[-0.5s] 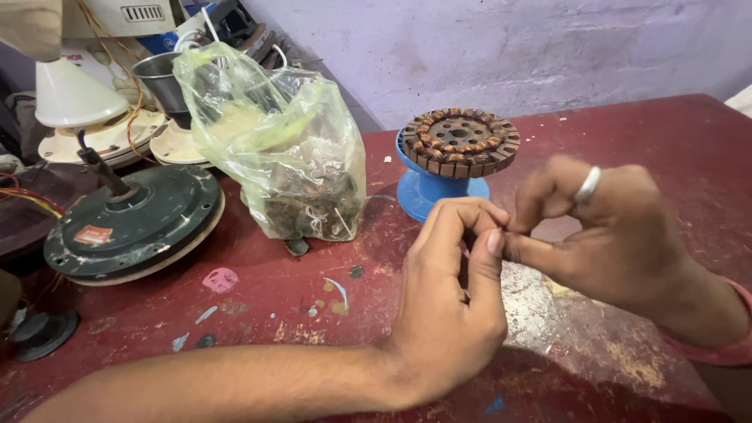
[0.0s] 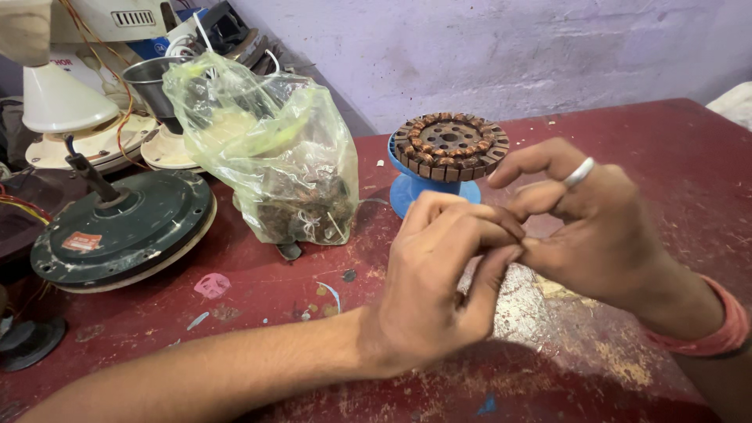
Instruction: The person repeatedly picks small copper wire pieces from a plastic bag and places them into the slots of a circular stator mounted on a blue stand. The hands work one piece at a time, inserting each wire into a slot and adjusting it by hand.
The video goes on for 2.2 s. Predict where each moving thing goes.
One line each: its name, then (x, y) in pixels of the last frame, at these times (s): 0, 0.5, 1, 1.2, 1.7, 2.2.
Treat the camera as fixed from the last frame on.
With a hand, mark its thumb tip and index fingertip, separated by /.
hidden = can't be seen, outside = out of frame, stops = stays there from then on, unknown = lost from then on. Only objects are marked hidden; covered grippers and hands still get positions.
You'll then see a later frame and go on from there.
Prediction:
translucent yellow-green plastic bag: (277, 162) (277, 162) (283, 158) (282, 162) (285, 175) (289, 174)
small copper wire piece: (519, 243) (457, 164) hidden hidden hidden hidden
left hand: (502, 250)/(497, 246) (431, 174)/(434, 172) (223, 68)/(211, 62) (261, 118)/(246, 110) (297, 161)/(301, 159) (244, 132)/(245, 133)
right hand: (490, 238)/(506, 219) (480, 231)/(487, 166) (479, 211)/(479, 205) (488, 191)/(487, 190) (523, 157)/(529, 188) (469, 215)/(497, 226)

